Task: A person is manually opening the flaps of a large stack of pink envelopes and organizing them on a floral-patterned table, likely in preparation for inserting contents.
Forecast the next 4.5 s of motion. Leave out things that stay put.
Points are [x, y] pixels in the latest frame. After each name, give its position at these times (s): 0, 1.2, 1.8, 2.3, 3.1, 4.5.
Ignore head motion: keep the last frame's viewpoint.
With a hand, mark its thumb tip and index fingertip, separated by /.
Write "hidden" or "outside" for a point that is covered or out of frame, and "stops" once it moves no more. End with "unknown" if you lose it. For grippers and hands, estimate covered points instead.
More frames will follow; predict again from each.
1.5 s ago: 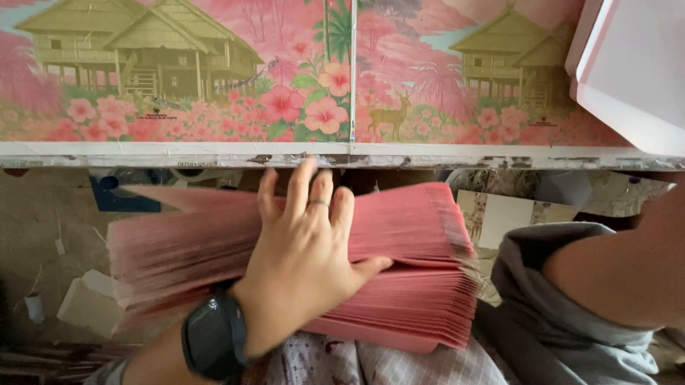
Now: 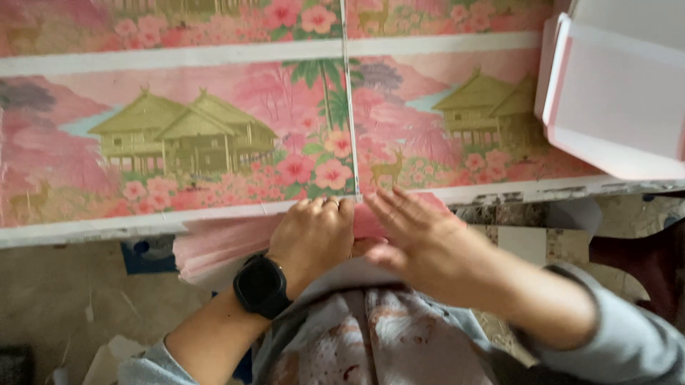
stack of pink unfolded envelopes: [337, 235] [238, 68] [351, 132] [306, 224] [373, 173] [383, 133]
left hand: [368, 241]/[342, 219] [362, 39]/outside [233, 239]/[279, 198] [188, 266]/[191, 242] [181, 213]/[179, 117] [236, 162]/[214, 137]
right hand: [376, 253]/[370, 193] [400, 87]/[425, 17] [404, 166]/[385, 176] [441, 221]/[415, 212] [466, 160]/[457, 156] [433, 170]/[443, 155]

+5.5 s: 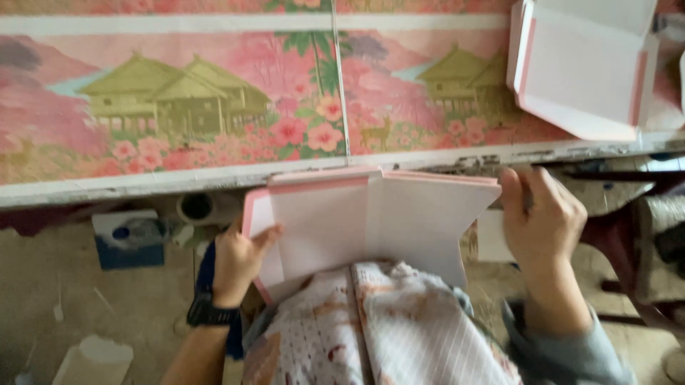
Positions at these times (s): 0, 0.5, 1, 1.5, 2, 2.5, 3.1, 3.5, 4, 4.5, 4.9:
stack of pink unfolded envelopes: [364, 219] [347, 199] [348, 196] [331, 181] [333, 179] [334, 179] [341, 182] [339, 182] [344, 188] [344, 189] [342, 184]
left hand: [283, 231]/[270, 237] [286, 217]/[262, 212] [272, 227]/[257, 213] [269, 211]/[261, 203] [304, 193]/[308, 187] [308, 201]/[312, 190] [315, 201]/[321, 207] [318, 202]/[322, 202] [315, 210]/[322, 205] [312, 208]/[324, 203] [313, 196]/[317, 182]
right hand: [483, 187]/[488, 195] [342, 164]/[337, 154] [342, 201]/[314, 181] [345, 185]/[323, 162] [342, 169]/[321, 170] [348, 179]/[328, 179] [347, 177]/[326, 174] [347, 175]/[329, 180] [347, 176]/[330, 177] [353, 186]/[333, 173] [363, 181]/[325, 180]

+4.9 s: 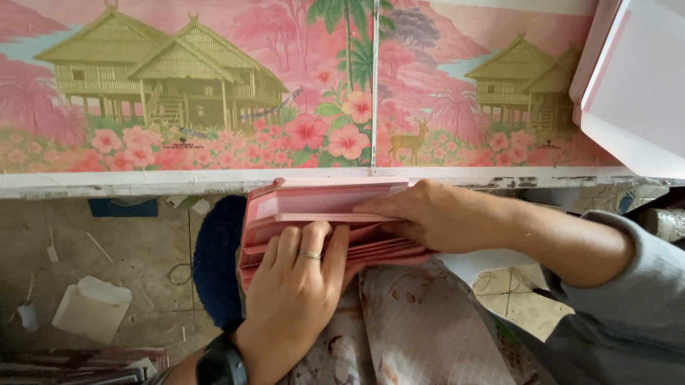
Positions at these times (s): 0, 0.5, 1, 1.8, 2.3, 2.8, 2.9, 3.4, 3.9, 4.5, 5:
stack of pink unfolded envelopes: [369, 230] [372, 234] [370, 237] [369, 237] [368, 238] [369, 238] [369, 240] [368, 243] [368, 241] [366, 244] [366, 248]
left hand: [336, 249]/[342, 230] [351, 253]/[347, 231] [353, 263]/[347, 240] [342, 259]/[345, 229] [351, 259]/[345, 235] [338, 259]/[344, 230] [345, 265]/[350, 249] [348, 275]/[353, 267] [345, 267]/[348, 262] [346, 269]/[343, 239] [332, 266]/[341, 236]
right hand: [393, 225]/[348, 214] [399, 226]/[349, 219] [389, 226]/[353, 218] [403, 221]/[352, 213] [386, 225]/[350, 215] [402, 224]/[347, 219] [378, 233]/[351, 220] [382, 224]/[356, 214] [384, 223]/[359, 204] [397, 221]/[356, 212] [394, 228]/[354, 225]

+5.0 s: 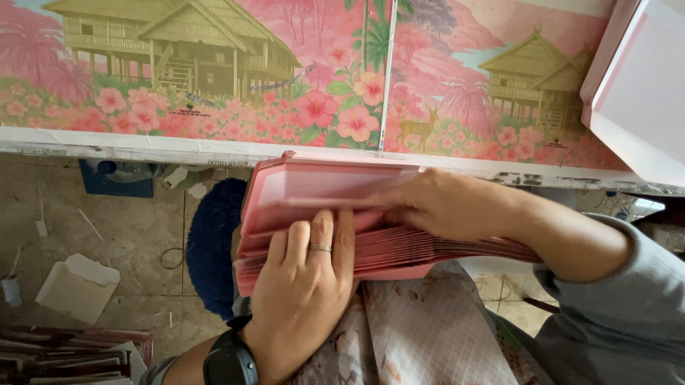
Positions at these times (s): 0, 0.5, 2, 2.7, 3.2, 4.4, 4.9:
left hand: [339, 240]/[349, 211] [348, 240]/[355, 222] [353, 254]/[350, 248] [338, 245]/[346, 215] [344, 254]/[351, 232] [350, 243]/[351, 236] [338, 240]/[351, 209]
right hand: [401, 210]/[361, 206] [381, 215]/[358, 204] [374, 219]/[361, 204] [378, 215]/[351, 209] [390, 211]/[362, 197] [376, 175]/[391, 198] [388, 202]/[387, 200]

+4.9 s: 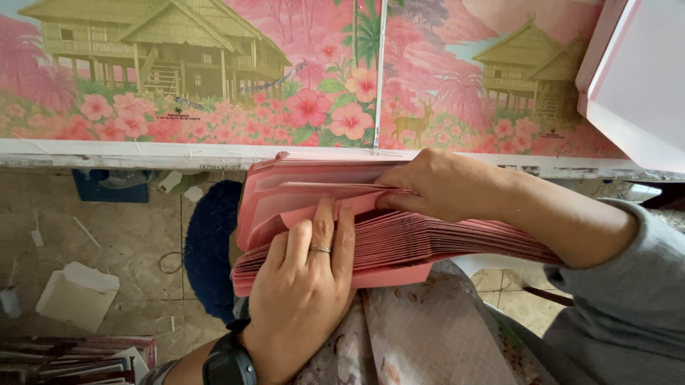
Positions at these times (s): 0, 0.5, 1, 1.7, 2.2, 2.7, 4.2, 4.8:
stack of pink unfolded envelopes: [375, 230] [388, 234] [393, 234] [374, 234] [379, 242] [375, 237] [386, 248] [382, 266]
left hand: [335, 243]/[347, 210] [352, 257]/[352, 211] [345, 250]/[353, 210] [334, 251]/[343, 212] [341, 262]/[346, 244] [335, 250]/[340, 228] [384, 256]/[352, 264] [319, 251]/[339, 226]
right hand: [385, 200]/[383, 198] [389, 212]/[389, 217] [395, 206]/[370, 206] [375, 205]/[349, 198] [382, 201]/[372, 190] [389, 203]/[378, 196] [363, 223]/[357, 151] [381, 205]/[354, 190]

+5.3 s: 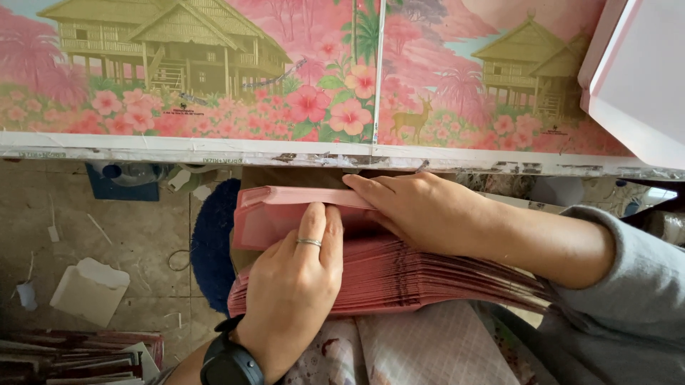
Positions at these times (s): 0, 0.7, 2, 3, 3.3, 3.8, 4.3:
stack of pink unfolded envelopes: [375, 257] [367, 250] [374, 248] [377, 240] [380, 241] [375, 245] [373, 244]
left hand: [317, 227]/[331, 208] [323, 221]/[328, 194] [322, 221]/[334, 196] [318, 218]/[331, 197] [327, 222]/[333, 214] [330, 230]/[337, 226] [333, 229]/[337, 218]
right hand: [371, 215]/[347, 179] [378, 196]/[345, 183] [379, 197]/[350, 175] [380, 176]/[349, 169] [375, 185]/[354, 168] [376, 192]/[360, 177] [370, 190]/[350, 168]

